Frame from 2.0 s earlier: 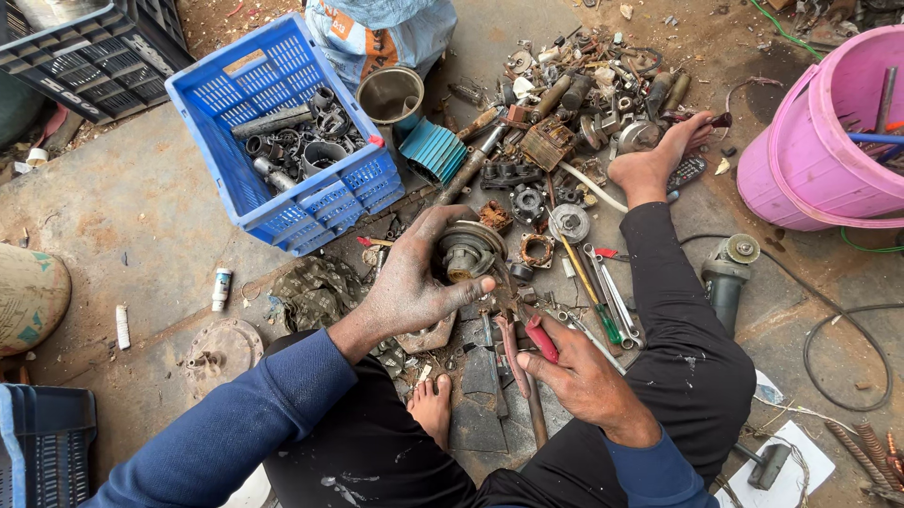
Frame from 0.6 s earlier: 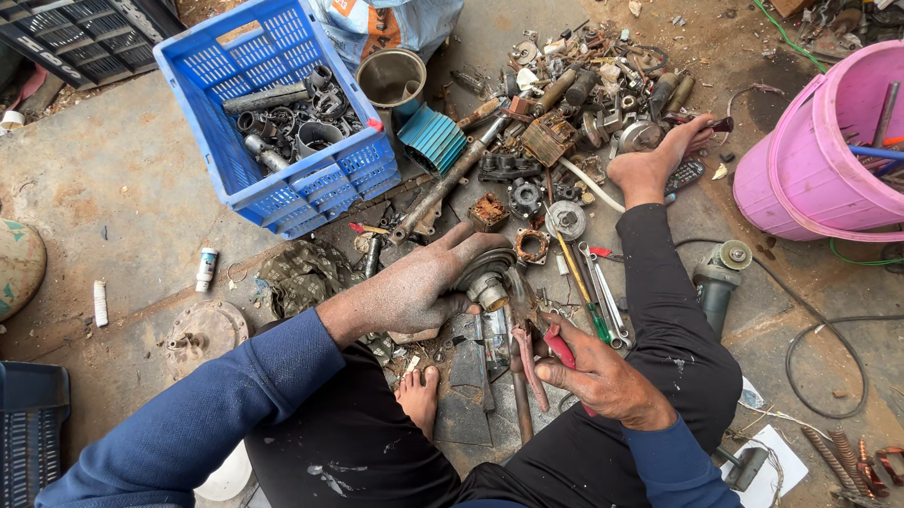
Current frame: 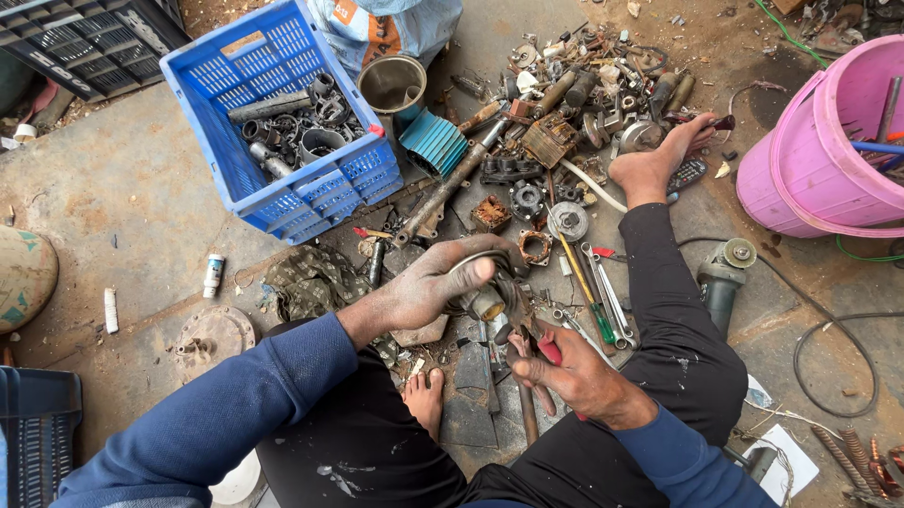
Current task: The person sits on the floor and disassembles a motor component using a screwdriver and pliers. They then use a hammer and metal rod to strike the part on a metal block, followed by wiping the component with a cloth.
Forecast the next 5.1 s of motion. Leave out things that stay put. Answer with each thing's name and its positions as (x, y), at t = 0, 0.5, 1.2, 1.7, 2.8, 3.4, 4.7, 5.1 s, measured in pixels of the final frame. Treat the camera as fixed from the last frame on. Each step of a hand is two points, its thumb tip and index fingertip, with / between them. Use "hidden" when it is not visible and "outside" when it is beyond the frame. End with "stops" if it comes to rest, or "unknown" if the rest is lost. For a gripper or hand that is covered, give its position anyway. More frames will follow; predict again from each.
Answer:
round metal motor component: (487, 289) (495, 278) (476, 288) (476, 305) (481, 300) (469, 267) (430, 240) (439, 249)
red-handled pliers: (534, 336) (534, 314) (539, 318) (546, 335) (548, 292) (542, 307) (526, 324) (501, 343)
left hand: (488, 273)/(518, 256) (488, 249)/(513, 236) (464, 250)/(506, 255) (489, 279)/(512, 269) (468, 256)/(493, 265) (485, 245)/(486, 227) (411, 193)/(473, 212) (418, 212)/(455, 226)
right hand: (514, 362)/(508, 353) (515, 323)/(520, 291) (527, 341)/(521, 309) (544, 371)/(525, 352) (566, 305)/(552, 261) (544, 325)/(535, 279) (515, 353)/(518, 323) (493, 365)/(478, 335)

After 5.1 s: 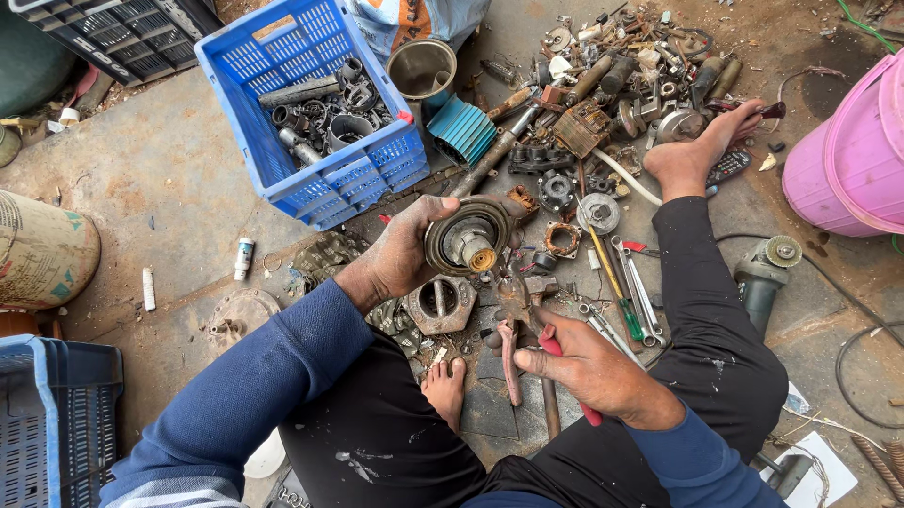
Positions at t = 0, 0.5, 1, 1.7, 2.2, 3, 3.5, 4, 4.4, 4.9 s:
red-handled pliers: (528, 336) (523, 337) (531, 335) (538, 344) (538, 344) (528, 338) (506, 341) (509, 333) (520, 334) (540, 327)
left hand: (448, 200)/(485, 214) (461, 205)/(494, 217) (449, 191)/(503, 204) (443, 189)/(506, 207) (448, 199)/(511, 224) (460, 203)/(507, 206) (469, 207)/(497, 192) (461, 192)/(498, 205) (466, 187)/(508, 201) (482, 210)/(525, 206)
right hand: (520, 357)/(504, 326) (516, 361)/(497, 330) (530, 355)/(505, 335) (535, 369)/(516, 356) (531, 373)/(517, 359) (518, 368)/(507, 360) (506, 368)/(479, 347) (509, 350)/(490, 333) (523, 353)/(492, 325) (540, 346)/(509, 324)

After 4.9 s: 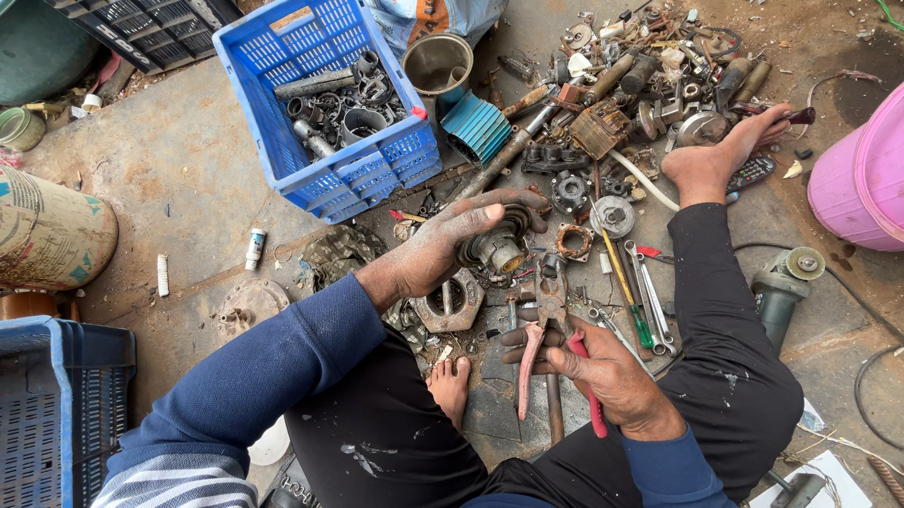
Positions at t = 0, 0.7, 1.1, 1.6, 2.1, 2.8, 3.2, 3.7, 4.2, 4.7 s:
round metal motor component: (494, 240) (478, 233) (472, 234) (470, 235) (469, 234) (498, 232) (494, 232) (426, 238) (440, 294) (440, 294)
red-handled pliers: (554, 329) (558, 332) (548, 325) (559, 331) (575, 328) (579, 326) (576, 327) (576, 330) stops
left hand: (500, 209)/(543, 205) (465, 177)/(513, 196) (462, 179)/(508, 197) (459, 183)/(504, 199) (464, 192)/(502, 196) (514, 279)/(503, 179) (509, 286)/(496, 182) (445, 270)/(431, 212) (459, 322)/(438, 269) (457, 320)/(432, 275)
right hand: (553, 348)/(522, 324) (552, 327)/(547, 321) (554, 347)/(558, 322) (561, 334)/(569, 330) (573, 330)/(585, 325) (580, 334)/(591, 330) (585, 335)/(588, 330) (585, 336)/(587, 328) (582, 339)/(591, 329) (584, 338)/(594, 332)

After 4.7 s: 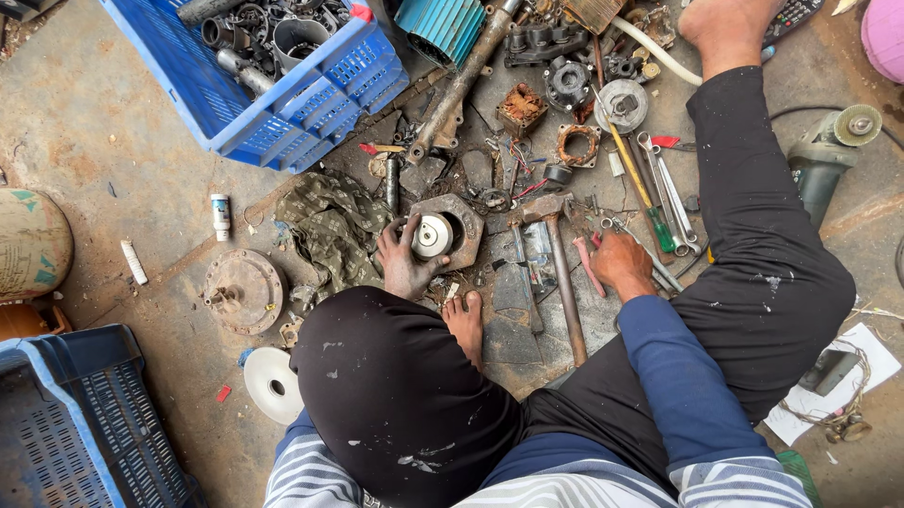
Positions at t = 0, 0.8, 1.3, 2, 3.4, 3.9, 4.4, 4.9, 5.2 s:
red-handled pliers: (589, 248) (607, 263) stops
metal rod: (664, 272) (664, 272) (650, 258) (631, 238) (365, 256) (372, 259) (385, 256) (417, 247) (427, 247)
left hand: (454, 263)/(416, 218) (433, 281)/(398, 235) (425, 298)/(408, 273) (483, 311)/(477, 302) (384, 252)/(381, 245) (398, 251)/(394, 246) (413, 255)/(409, 239) (414, 239)/(419, 233) (414, 235)/(418, 229)
right hand: (594, 253)/(604, 244) (619, 247)/(621, 240) (651, 240)/(655, 233) (638, 203)/(651, 194) (525, 259)/(520, 261) (528, 258)/(524, 259) (538, 248)/(534, 247) (604, 184)/(605, 177) (614, 179)/(616, 172)

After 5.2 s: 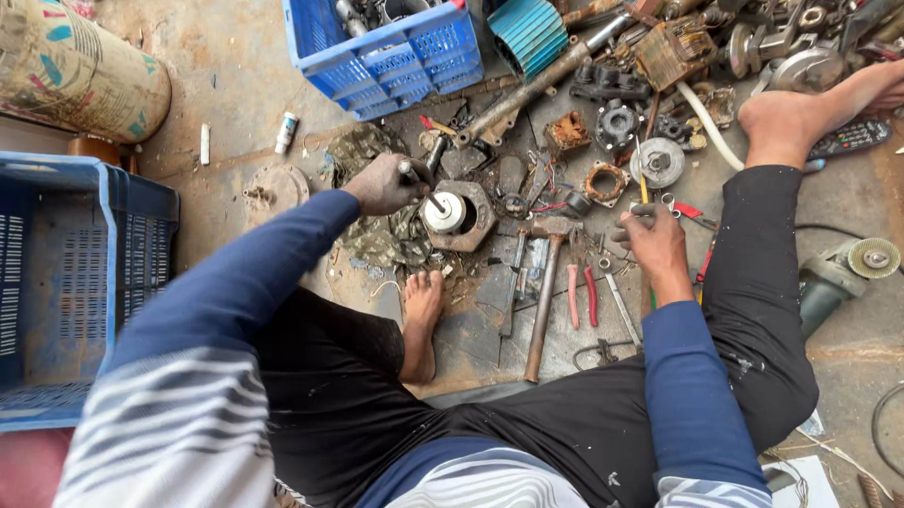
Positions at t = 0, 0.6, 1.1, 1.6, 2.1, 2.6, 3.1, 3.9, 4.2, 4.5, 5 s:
metal rod: (422, 188) (437, 192) (431, 201) (426, 199) (425, 201) (432, 201) (441, 200) (434, 201) (426, 204) stops
rusty hammer: (545, 296) (545, 296) (545, 296) (545, 296) (564, 294) (566, 289) (533, 267) (384, 259) (377, 243) (386, 257) (375, 266)
left hand: (425, 191)/(431, 188) (441, 181)/(446, 178) (433, 196)/(440, 191) (429, 194)/(431, 188) (430, 196)/(434, 192) (436, 199)/(439, 195) (447, 203)/(440, 197) (439, 210)/(438, 200) (432, 206)/(430, 198) (429, 203)/(429, 195) (432, 204)/(436, 184)
right hand: (627, 218)/(632, 214) (601, 264)/(623, 260) (586, 281)/(631, 258) (565, 293)/(570, 293) (561, 287)/(564, 286) (564, 278)/(563, 279) (529, 283)/(551, 277) (453, 270)/(438, 200) (447, 269)/(449, 192) (447, 280)/(450, 210) (437, 285)/(442, 213)

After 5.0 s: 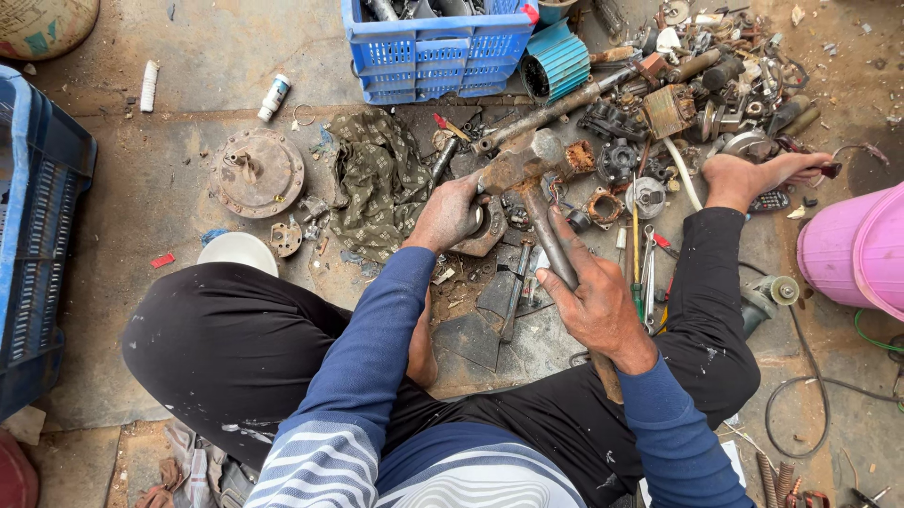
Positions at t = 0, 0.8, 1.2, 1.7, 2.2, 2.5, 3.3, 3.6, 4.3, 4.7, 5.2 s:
round metal motor component: (473, 217) (473, 217) (473, 217) (473, 217) (473, 217) (473, 217) (473, 217) (469, 208) (475, 222) (479, 196) (706, 171)
metal rod: (476, 195) (490, 192) (475, 190) (478, 195) (488, 182) (487, 189) (507, 303) (498, 341) stops
rusty hammer: (554, 247) (606, 227) (600, 251) (546, 254) (660, 214) (547, 246) (604, 299) (613, 295) (608, 297) (596, 297) (566, 311)
left hand: (482, 196)/(489, 177) (483, 202)/(489, 193) (473, 197)/(478, 190) (484, 196)/(481, 186) (479, 200)/(488, 178) (482, 203)/(487, 192) (531, 301)/(535, 288) (467, 234)/(444, 186) (458, 246)/(474, 197) (477, 219)/(467, 167) (618, 207)/(682, 135)
right hand: (538, 274)/(557, 208) (575, 252)/(566, 222) (587, 265)/(618, 205) (539, 272)/(555, 215) (641, 261)/(682, 195) (541, 259)/(552, 204) (590, 281)/(587, 282) (596, 274)/(591, 280) (589, 276)/(586, 278) (581, 278)/(577, 284) (555, 303)/(568, 300)

